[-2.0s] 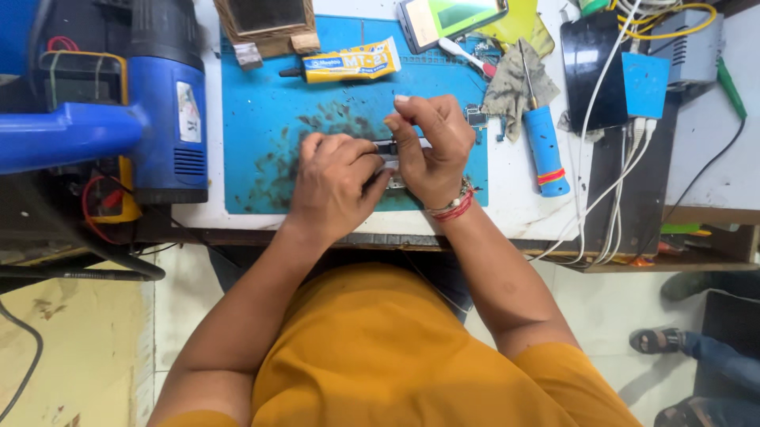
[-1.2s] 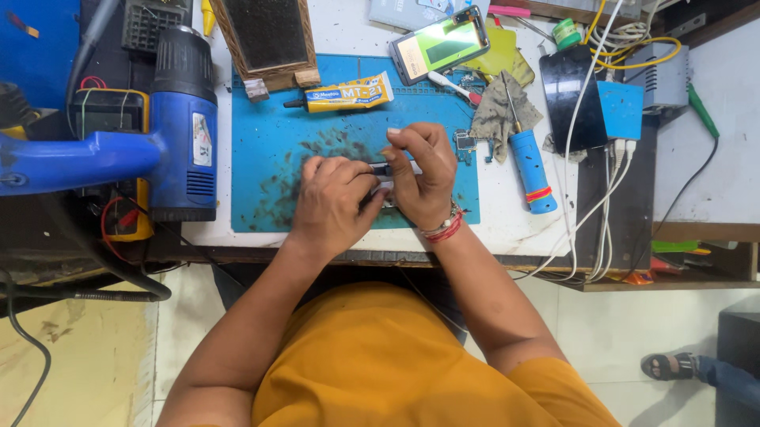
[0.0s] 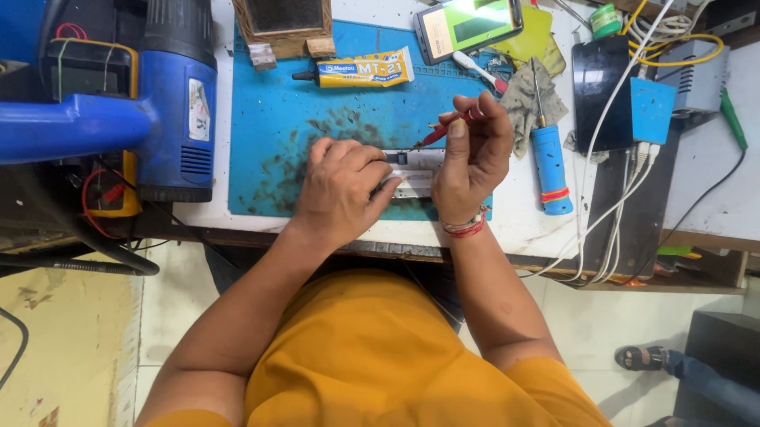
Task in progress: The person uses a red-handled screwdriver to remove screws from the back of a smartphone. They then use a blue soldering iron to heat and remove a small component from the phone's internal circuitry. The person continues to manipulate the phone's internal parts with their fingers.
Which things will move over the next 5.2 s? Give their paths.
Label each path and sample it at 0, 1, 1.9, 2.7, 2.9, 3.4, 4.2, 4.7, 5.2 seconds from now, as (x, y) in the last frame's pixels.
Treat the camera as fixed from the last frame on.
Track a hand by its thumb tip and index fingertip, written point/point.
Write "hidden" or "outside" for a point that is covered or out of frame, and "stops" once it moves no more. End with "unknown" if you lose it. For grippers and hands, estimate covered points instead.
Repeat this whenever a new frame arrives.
red-handled screwdriver: (445, 128) (434, 133) (406, 132) (390, 143) (384, 143) hidden hidden hidden hidden
opened smartphone with grey back: (411, 172) (411, 172) (406, 172) (409, 169) (409, 172) (407, 194) stops
left hand: (396, 181)/(386, 174) (397, 182)/(387, 171) (356, 140)/(359, 139) (382, 181)/(373, 185) (380, 182)/(372, 187) (338, 133)/(338, 103) (425, 256)/(442, 221) (491, 237)/(505, 202) (413, 221)/(414, 199)
right hand: (457, 125)/(485, 95) (446, 128)/(468, 103) (407, 134)/(427, 109) (392, 141)/(398, 126) (382, 133)/(382, 116) (359, 146)/(362, 125) (374, 132)/(382, 104) (402, 132)/(407, 113) (389, 143)/(383, 119)

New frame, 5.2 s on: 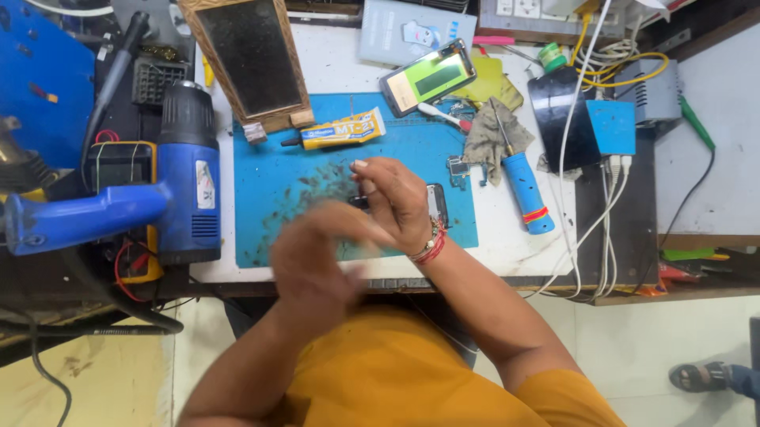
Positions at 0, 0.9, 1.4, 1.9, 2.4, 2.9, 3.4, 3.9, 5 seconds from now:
red-handled screwdriver: hidden (366, 163) (376, 162) (356, 173) (354, 177) (352, 181) (348, 180) (349, 169) (367, 169)
opened smartphone with grey back: (404, 210) (389, 201) (388, 202) (389, 201) (400, 202) (391, 200) (391, 200) stops
left hand: (375, 245)/(373, 226) (361, 214)/(340, 162) (335, 187)/(332, 184) (356, 212)/(351, 209) (357, 218)/(352, 208) (356, 212)/(350, 214) (357, 212)/(349, 214) (357, 213)/(351, 212) (355, 204)/(351, 196)
right hand: (368, 183)/(359, 164) (369, 170)/(367, 144) (388, 165)/(393, 134) (365, 175)/(363, 157) (352, 197)/(337, 183) (353, 173)/(349, 158) (352, 171)/(345, 157) (353, 172)/(342, 154) (376, 168)/(380, 140)

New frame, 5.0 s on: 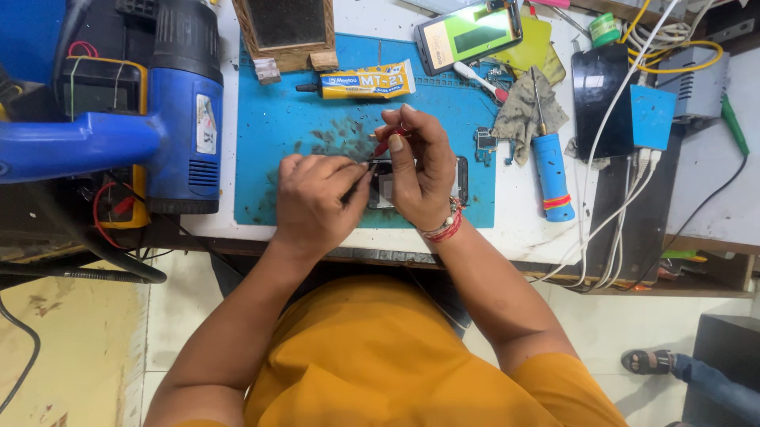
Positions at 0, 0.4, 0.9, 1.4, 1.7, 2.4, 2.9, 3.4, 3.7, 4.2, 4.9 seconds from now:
red-handled screwdriver: (386, 141) (401, 139) (450, 128) (449, 180) (429, 192) (399, 204) (400, 201) (392, 188) (401, 190) (402, 190) (434, 169)
left hand: (368, 179)/(365, 170) (376, 167)/(372, 159) (383, 169)/(374, 167) (371, 158)/(364, 113) (393, 221)/(381, 148) (388, 216)/(384, 148) (381, 206)/(377, 144) (387, 209)/(390, 173) (391, 211)/(392, 172) (395, 207)/(385, 166) (372, 171)/(372, 163)
right hand: (395, 141)/(405, 110) (408, 139)/(425, 108) (463, 127)/(491, 103) (462, 183)/(493, 158) (435, 200)/(457, 177) (395, 214)/(399, 210) (395, 204)/(400, 191) (406, 200)/(402, 186) (408, 200)/(404, 186) (416, 197)/(411, 183) (453, 173)/(480, 148)

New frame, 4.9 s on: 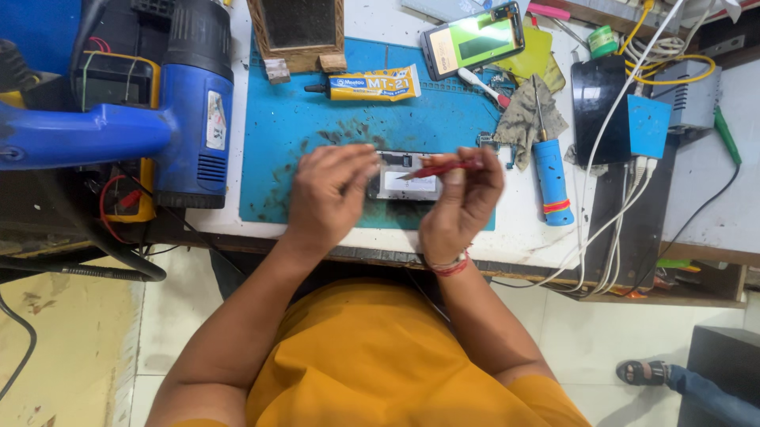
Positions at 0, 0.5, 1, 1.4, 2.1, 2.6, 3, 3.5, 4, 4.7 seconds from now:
red-handled screwdriver: (437, 168) (393, 169) (368, 184) (380, 172) (378, 180) (387, 164) (386, 166) (398, 168) (404, 152) hidden
opened smartphone with grey back: (418, 177) (417, 177) (418, 178) (422, 179) (414, 198) (426, 178) stops
left hand: (376, 169)/(377, 161) (352, 156)/(358, 145) (364, 164)/(369, 155) (366, 169)/(371, 161) (365, 215)/(363, 159) (387, 208)/(368, 132) (384, 211)/(363, 128) (386, 215)/(367, 138) (378, 200)/(379, 189) (373, 210)/(374, 198)
right hand: (455, 174)/(482, 149) (402, 174)/(413, 152) (374, 188)/(371, 180) (378, 180)/(382, 167) (380, 187)/(381, 172) (396, 176)/(393, 156) (394, 173)/(392, 150) (409, 168)/(423, 141) (413, 157)/(432, 129) (383, 176)/(376, 163)

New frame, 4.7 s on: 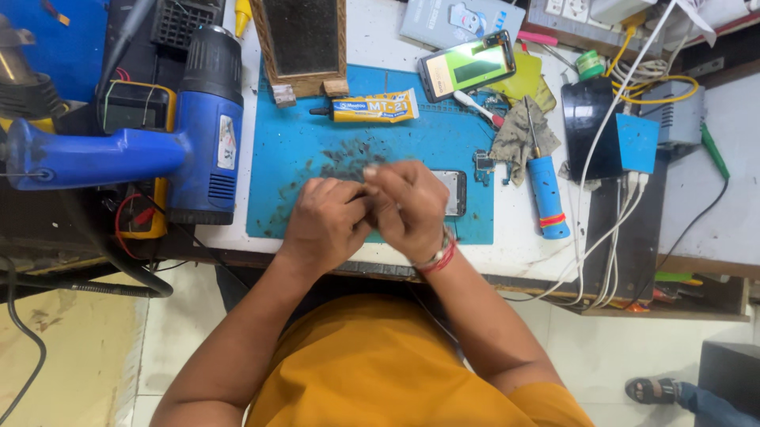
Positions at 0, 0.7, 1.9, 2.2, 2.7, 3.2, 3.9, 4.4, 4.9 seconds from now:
red-handled screwdriver: hidden hidden (389, 157) (414, 162) (402, 197) (383, 205) hidden hidden (376, 195)
left hand: (369, 220)/(370, 209) (373, 216)/(372, 208) (374, 215)/(372, 207) (367, 197)/(366, 183) (371, 199)/(369, 189) (368, 199)/(367, 189) (367, 173)/(363, 169) (349, 160)/(360, 120) (372, 216)/(370, 146)
right hand: (377, 187)/(370, 174) (379, 171)/(374, 154) (392, 168)/(400, 134) (428, 160)/(446, 130) (411, 201)/(426, 176) (383, 214)/(389, 207) (367, 222)/(359, 220) (372, 216)/(371, 210) (382, 211)/(378, 197)

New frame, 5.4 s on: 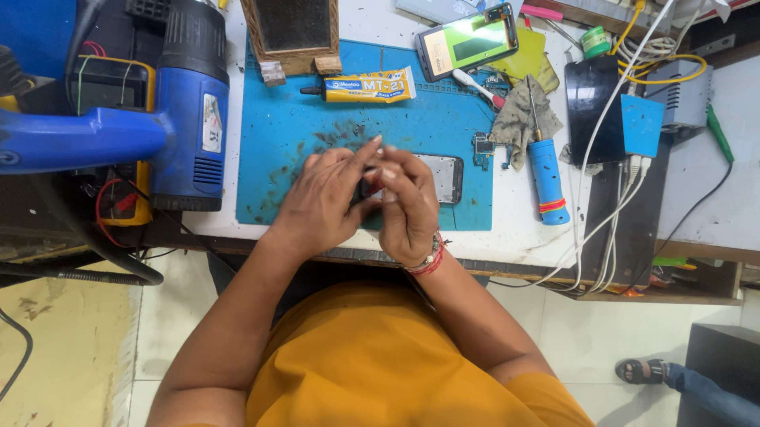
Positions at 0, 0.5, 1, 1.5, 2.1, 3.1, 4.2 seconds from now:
red-handled screwdriver: (376, 181) (391, 181) (390, 181) (425, 172) (438, 184) (435, 187) (430, 197)
left hand: (370, 203)/(376, 134) (377, 206)/(377, 137) (379, 205)/(379, 141) (374, 190)/(372, 182) (384, 197)/(375, 190) (384, 199)/(378, 191) (379, 162)/(372, 161)
right hand: (386, 189)/(383, 172) (403, 186)/(409, 165) (403, 186)/(410, 165) (443, 174)/(465, 152) (454, 188)/(469, 167) (448, 194)/(460, 177) (410, 203)/(420, 197)

